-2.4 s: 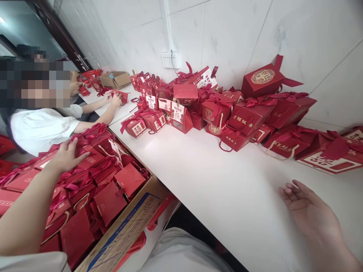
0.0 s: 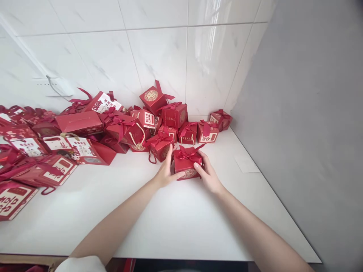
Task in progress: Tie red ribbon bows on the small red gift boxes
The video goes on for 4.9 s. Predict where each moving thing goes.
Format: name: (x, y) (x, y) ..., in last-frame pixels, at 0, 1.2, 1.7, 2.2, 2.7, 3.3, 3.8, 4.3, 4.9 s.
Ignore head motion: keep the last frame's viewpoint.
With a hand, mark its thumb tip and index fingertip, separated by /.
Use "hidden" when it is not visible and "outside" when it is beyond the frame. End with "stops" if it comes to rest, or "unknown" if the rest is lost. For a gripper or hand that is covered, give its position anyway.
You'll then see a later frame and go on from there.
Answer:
red gift box with round gold emblem and ribbon bow: (187, 163) (196, 177) (199, 198) (193, 185) stops
left hand: (185, 175)/(171, 146) (181, 162)/(180, 151) (178, 163)/(187, 161) (184, 178)/(187, 171) (189, 178)/(188, 179) (177, 177)/(176, 176) (183, 174)/(183, 167) (181, 175)/(179, 178) (184, 173)/(169, 183)
right hand: (195, 163)/(196, 151) (201, 189)/(195, 153) (216, 208)/(193, 165) (200, 182)/(192, 165) (198, 173)/(203, 177) (197, 166)/(201, 175) (197, 169)/(201, 179) (199, 169)/(207, 180) (196, 168)/(204, 179)

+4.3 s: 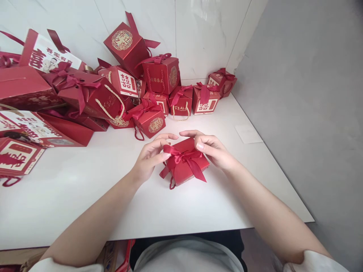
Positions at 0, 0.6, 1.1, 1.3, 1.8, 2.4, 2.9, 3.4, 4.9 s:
left hand: (171, 154)/(169, 157) (175, 150)/(156, 164) (171, 150)/(153, 163) (172, 149)/(153, 162) (180, 158)/(180, 155) (177, 158)/(178, 157) (179, 157)/(177, 156) (162, 145)/(153, 153) (167, 166)/(153, 172)
right hand: (194, 145)/(204, 156) (190, 143)/(200, 156) (191, 145)/(200, 157) (192, 142)/(199, 154) (191, 169)/(204, 167) (189, 166)/(195, 169) (193, 169)/(198, 166) (193, 151)/(189, 153) (185, 158)/(178, 161)

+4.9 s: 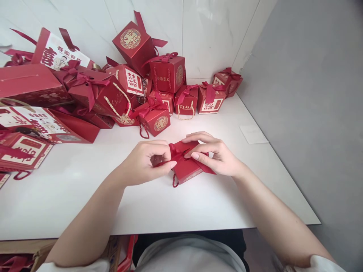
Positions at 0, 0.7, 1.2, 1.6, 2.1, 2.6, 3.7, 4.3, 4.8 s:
red gift box with round gold emblem and ribbon bow: (187, 162) (186, 161) (189, 160) (188, 160) (189, 160) (188, 161) (189, 156) (187, 136) (187, 136)
left hand: (174, 162)/(160, 168) (170, 170)/(155, 171) (166, 153)/(156, 162) (177, 155)/(172, 154) (173, 148)/(175, 146) (173, 139)/(179, 143) (178, 184)/(181, 132) (174, 146)/(176, 132) (174, 144)/(176, 134)
right hand: (191, 156)/(184, 159) (191, 154)/(184, 160) (207, 137)/(198, 138) (203, 157)/(205, 153) (201, 143)/(209, 153) (198, 140)/(203, 152) (216, 174)/(196, 125) (200, 142)/(191, 122) (197, 141)/(193, 122)

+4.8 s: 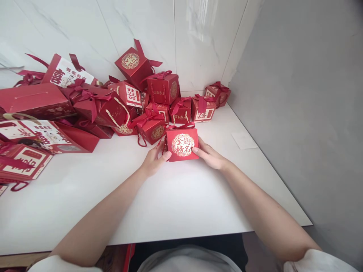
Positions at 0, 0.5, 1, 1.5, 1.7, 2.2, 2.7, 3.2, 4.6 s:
red gift box with round gold emblem and ribbon bow: (182, 144) (182, 144) (182, 145) (182, 145) (182, 145) (181, 145) (177, 135) (176, 145) (179, 148)
left hand: (170, 152)/(172, 142) (170, 151)/(171, 140) (170, 152)/(170, 146) (170, 152)/(171, 145) (170, 152)/(171, 146) (170, 152)/(171, 143) (162, 142)/(163, 136) (169, 148)/(166, 134) (166, 147)/(171, 138)
right hand: (191, 148)/(187, 131) (191, 148)/(186, 133) (190, 149)/(186, 134) (190, 149)/(186, 135) (190, 149)/(186, 134) (190, 150)/(186, 135) (196, 140)/(191, 128) (192, 146)/(188, 137) (189, 147)/(186, 133)

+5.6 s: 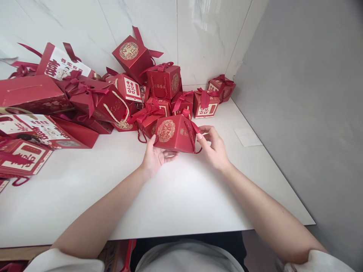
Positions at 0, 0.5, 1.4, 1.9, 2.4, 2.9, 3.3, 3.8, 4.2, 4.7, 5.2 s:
red gift box with round gold emblem and ribbon bow: (175, 134) (179, 135) (184, 140) (185, 147) (184, 148) (182, 148) (179, 150) stops
left hand: (155, 134)/(174, 139) (155, 140)/(174, 138) (159, 149)/(171, 132) (180, 171)/(174, 135) (179, 168)/(174, 140) (175, 166)/(173, 137) (174, 164)/(170, 134) (184, 166)/(167, 138) (183, 164)/(172, 139) (183, 165)/(170, 138) (179, 169)/(169, 135)
right hand: (198, 135)/(198, 130) (197, 133)/(191, 133) (202, 136)/(190, 124) (192, 167)/(196, 120) (190, 164)/(189, 126) (191, 164)/(189, 127) (192, 162)/(187, 130) (192, 150)/(189, 148) (191, 149)/(186, 149) (191, 151)/(187, 152) (192, 151)/(188, 151)

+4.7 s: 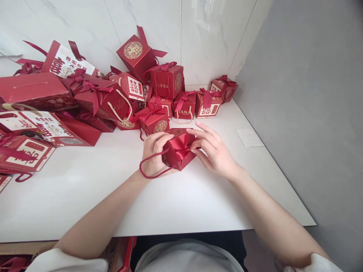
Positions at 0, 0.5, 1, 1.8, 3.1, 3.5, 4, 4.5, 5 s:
red gift box with round gold emblem and ribbon bow: (179, 150) (181, 149) (187, 154) (192, 150) (180, 146) stops
left hand: (185, 164)/(173, 136) (182, 167)/(172, 133) (181, 171)/(177, 132) (167, 139)/(165, 132) (167, 139)/(163, 146) (172, 149)/(175, 132) (179, 154)/(183, 136) (181, 155)/(184, 138) (182, 158)/(186, 140)
right hand: (193, 150)/(190, 151) (195, 150)/(191, 150) (200, 144)/(196, 147) (223, 122)/(208, 121) (203, 136)/(198, 140) (202, 137)/(195, 138) (197, 145)/(190, 141) (193, 146)/(187, 135) (195, 141)/(188, 132)

